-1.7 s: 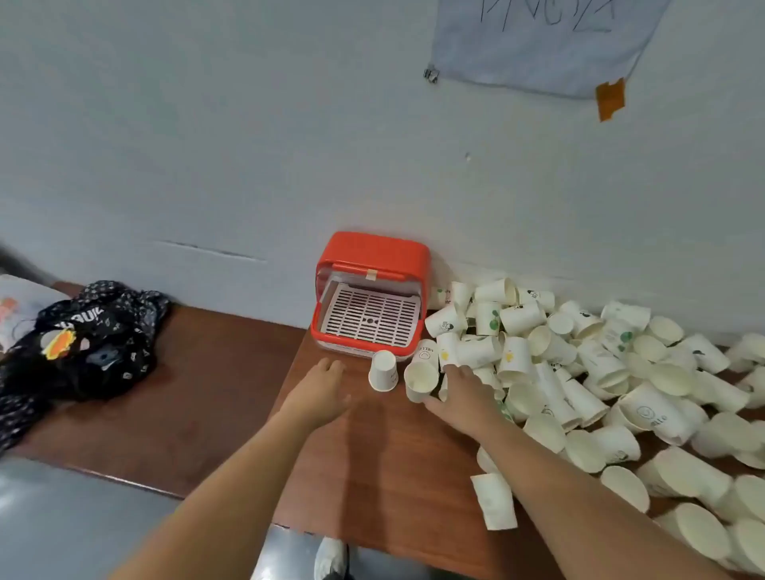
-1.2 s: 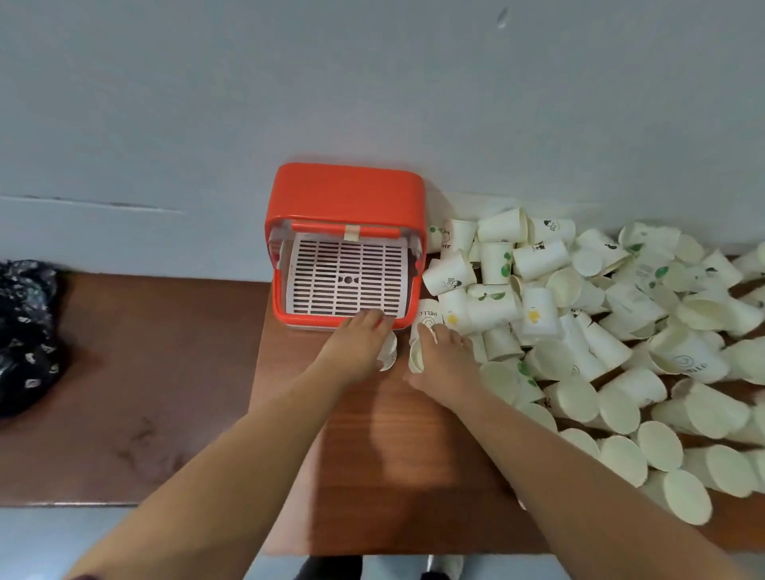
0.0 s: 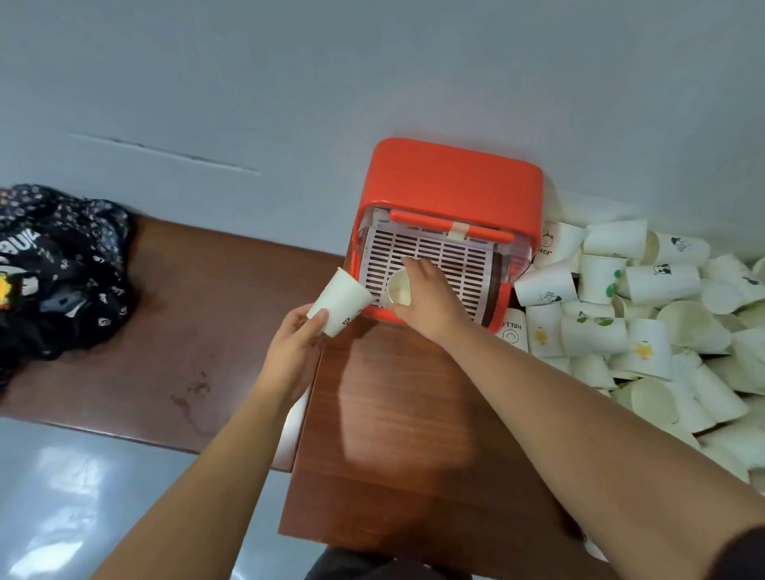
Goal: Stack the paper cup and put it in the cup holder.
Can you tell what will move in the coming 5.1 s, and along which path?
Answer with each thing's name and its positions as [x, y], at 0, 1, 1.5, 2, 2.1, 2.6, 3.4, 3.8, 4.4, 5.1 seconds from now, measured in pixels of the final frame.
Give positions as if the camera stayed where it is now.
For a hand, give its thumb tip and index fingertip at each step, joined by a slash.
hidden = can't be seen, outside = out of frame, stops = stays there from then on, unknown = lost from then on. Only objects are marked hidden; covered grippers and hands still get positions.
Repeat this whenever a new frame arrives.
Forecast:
white paper cup: [339, 301] [407, 264] [401, 289] [403, 290] [408, 289] [426, 297] [426, 297] hidden hidden hidden
white paper cup with dark print: [545, 286] [545, 286] [545, 286] [545, 286] [545, 286] [561, 283] [551, 281] [454, 303] [390, 275] [399, 286]
paper cup with green leaf print: [593, 334] [593, 334] [593, 334] [593, 334] [593, 334] [588, 331] [621, 334] [572, 334] [498, 331] [447, 294]
left hand: [326, 316]/[326, 312] [404, 277]/[400, 234] [392, 306]/[395, 269] [389, 294]/[391, 275] [411, 306]/[413, 294] [577, 318]/[582, 286] [586, 317]/[573, 263] [493, 349]/[469, 291] [409, 309]/[393, 250] [391, 288]/[387, 268]
right hand: [390, 305]/[405, 261] [402, 271]/[418, 243] [402, 307]/[419, 266] [440, 314]/[453, 287] [489, 335]/[501, 311] [601, 359]/[613, 306] [635, 360]/[646, 317] [573, 362]/[596, 331] [492, 351]/[519, 321] [441, 310]/[463, 285]

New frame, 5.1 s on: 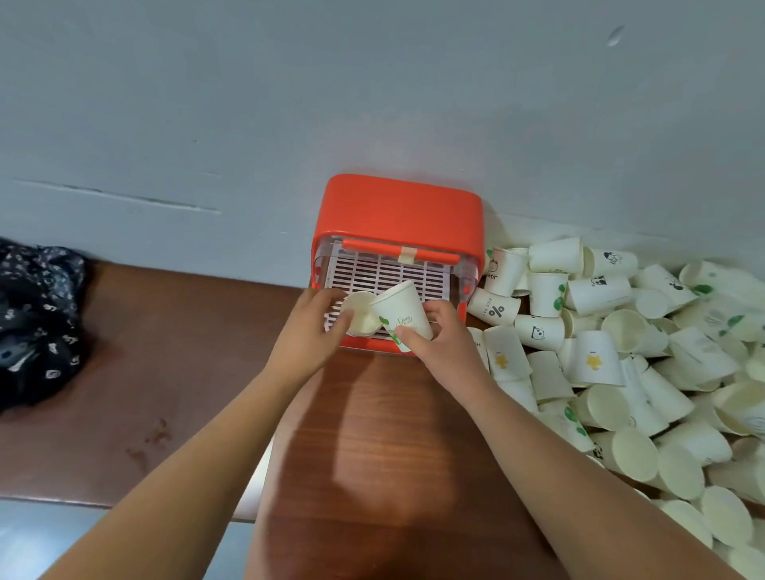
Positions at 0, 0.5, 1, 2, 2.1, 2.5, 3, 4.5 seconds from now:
paper cup with green leaf print: [402, 315] [365, 292] [363, 313] [361, 316] [361, 316] [361, 316] [361, 316] hidden
white paper cup: [540, 434] [540, 434] [540, 434] [540, 434] [541, 434] [536, 433] [487, 375] [341, 315]
white paper cup: [583, 482] [583, 482] [583, 482] [583, 482] [585, 482] [574, 475] [574, 394] [361, 305]
left hand: [348, 312]/[344, 293] [358, 291]/[353, 267] [353, 338]/[350, 294] [536, 452]/[534, 405] [552, 467]/[549, 409] [552, 469]/[554, 411] [520, 415]/[494, 352] [327, 302]/[329, 288]
right hand: [396, 330]/[416, 305] [372, 293]/[376, 270] [370, 333]/[379, 296] [614, 498]/[639, 467] [595, 504]/[622, 469] [577, 506]/[602, 464] [573, 424]/[591, 377] [351, 326]/[370, 280]

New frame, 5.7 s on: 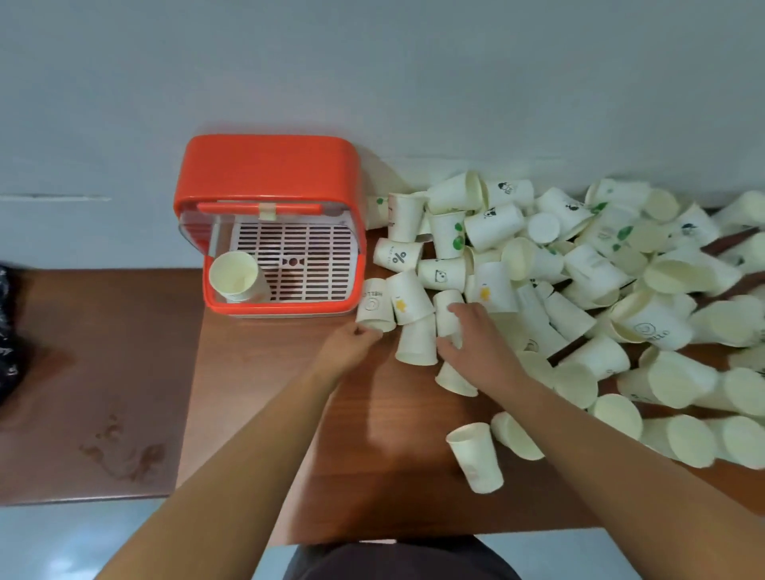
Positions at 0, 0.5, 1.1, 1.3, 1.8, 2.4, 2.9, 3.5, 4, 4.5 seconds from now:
paper cup with HELLO smiley: [375, 305] [374, 306] [337, 349] [272, 326] [189, 269] [225, 273] hidden hidden hidden hidden
paper cup with yellow star: [409, 298] [406, 297] [397, 293] [373, 292] [313, 288] [251, 263] [226, 270] stops
white paper cup: [417, 340] [417, 340] [417, 340] [417, 340] [417, 340] [417, 340] [417, 340] [417, 340] [417, 340] [413, 365]
paper cup with green leaf print: [457, 378] [457, 378] [457, 378] [457, 378] [457, 378] [457, 378] [457, 378] [457, 378] [457, 378] [454, 362]
left hand: [380, 331]/[376, 337] [378, 313]/[368, 323] [327, 351]/[317, 351] [254, 329]/[249, 328] [212, 277]/[162, 245] [237, 295]/[212, 236] [192, 275]/[204, 263] [185, 296]/[187, 291] [335, 352]/[350, 337] [397, 357]/[433, 350]
right hand: [438, 340]/[450, 308] [406, 313]/[424, 287] [394, 321]/[415, 285] [370, 321]/[391, 277] [307, 299]/[336, 261] [240, 278]/[270, 231] [214, 290]/[228, 241] [231, 298]/[249, 266] [444, 383]/[471, 357] [446, 373]/[473, 354]

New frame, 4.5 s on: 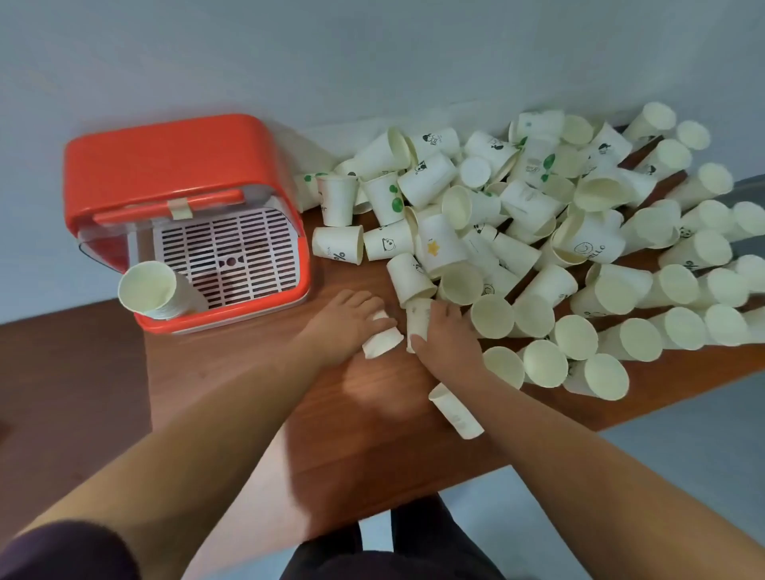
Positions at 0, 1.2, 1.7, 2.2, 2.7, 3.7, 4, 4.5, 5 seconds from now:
white paper cup: [380, 336] [62, 269] [144, 288] hidden hidden hidden hidden hidden hidden
paper cup with green leaf print: [420, 323] [219, 268] [149, 259] [131, 296] [135, 286] [141, 291] stops
dented paper cup with green leaves: [457, 410] [457, 410] [457, 410] [457, 410] [457, 410] [457, 410] [455, 435] [427, 422] [409, 399]
left hand: [363, 332]/[397, 316] [102, 287]/[21, 262] [148, 320]/[121, 275] [94, 294]/[108, 282] [135, 311]/[115, 276] [452, 418]/[455, 367] [457, 404]/[458, 392] [438, 406]/[425, 417] [420, 387]/[401, 379]
right hand: [414, 335]/[436, 310] [221, 290]/[240, 246] [159, 285]/[170, 221] [133, 320]/[125, 265] [146, 312]/[166, 273] [487, 447]/[509, 413] [468, 438]/[477, 409] [423, 440]/[436, 408] [499, 387]/[524, 364]

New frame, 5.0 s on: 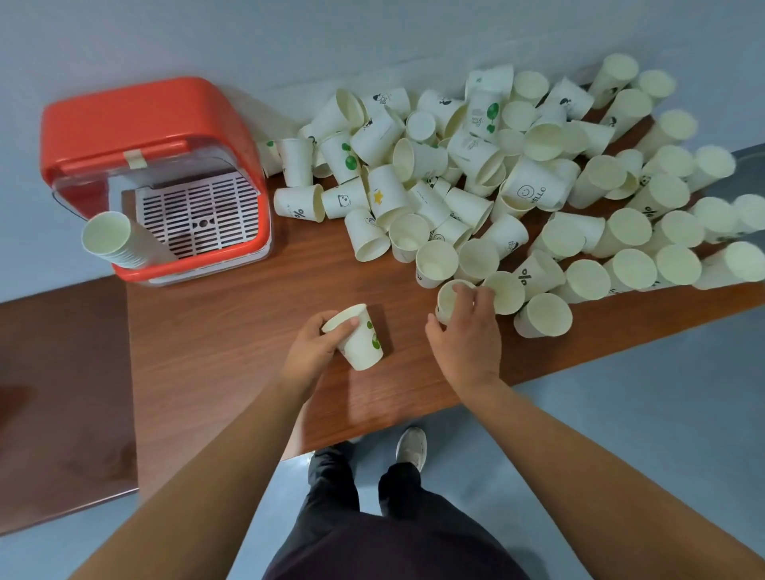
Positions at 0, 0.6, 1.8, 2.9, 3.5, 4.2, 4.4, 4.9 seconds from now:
dented paper cup with green leaves: [355, 336] [285, 292] [106, 234] hidden hidden hidden hidden hidden
paper cup with black print: [454, 303] [350, 304] [86, 195] [98, 228] [98, 228] [98, 228] [98, 228] hidden
paper cup with blue print: [366, 234] [366, 234] [366, 234] [366, 234] [366, 232] [316, 245] [265, 256] [36, 233]
paper cup with yellow star: [386, 193] [386, 193] [386, 193] [386, 193] [393, 191] [354, 175] [321, 182] [196, 202]
left hand: [357, 318]/[348, 317] [285, 282]/[274, 270] [119, 248]/[95, 209] [105, 282]/[106, 280] [354, 218]/[341, 233] [314, 242]/[310, 246] [260, 247]/[261, 251] [25, 236]/outside
right hand: [435, 320]/[458, 297] [361, 294]/[366, 297] [73, 204]/[96, 160] [198, 241]/[206, 218] [389, 201]/[408, 169] [351, 184]/[371, 147] [312, 190]/[331, 156] [183, 207]/[194, 176]

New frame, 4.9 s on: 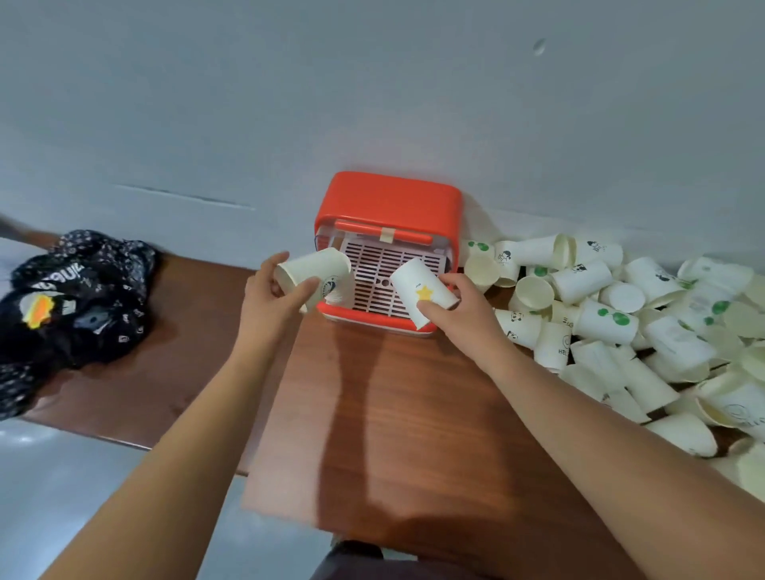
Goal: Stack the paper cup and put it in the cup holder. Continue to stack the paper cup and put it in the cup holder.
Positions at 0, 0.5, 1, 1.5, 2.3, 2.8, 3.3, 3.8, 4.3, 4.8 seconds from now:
paper cup with blue print: [313, 274] [333, 268] [326, 263] hidden hidden hidden hidden hidden hidden hidden
paper cup with yellow star: [423, 292] [407, 298] [338, 258] [325, 271] [341, 245] [339, 231] hidden hidden hidden hidden
stack of white paper cups: [338, 287] [338, 287] [338, 287] [338, 287] [348, 259] [346, 244] stops
paper cup with percent sign: [473, 310] [473, 310] [473, 310] [473, 310] [473, 310] [473, 310] [473, 310] [479, 320] [474, 341] [394, 305]
paper cup with bear drawing: [518, 328] [518, 328] [518, 328] [518, 328] [518, 328] [518, 328] [518, 328] [509, 325] [504, 328] [482, 316]
left hand: [316, 281]/[293, 257] [339, 284]/[332, 247] [317, 301]/[309, 269] [316, 299]/[325, 275] [336, 273]/[337, 256] [338, 268]/[339, 240] [369, 300]/[375, 299] [471, 327]/[480, 304] [482, 359]/[472, 323] [405, 310]/[382, 280]
right hand: [423, 301]/[436, 275] [407, 309]/[432, 278] [344, 276]/[369, 228] [327, 291]/[336, 252] [351, 276]/[360, 251] [349, 255]/[360, 242] [424, 318]/[429, 302] [518, 341]/[525, 317] [524, 350]/[518, 318] [481, 340]/[496, 303]

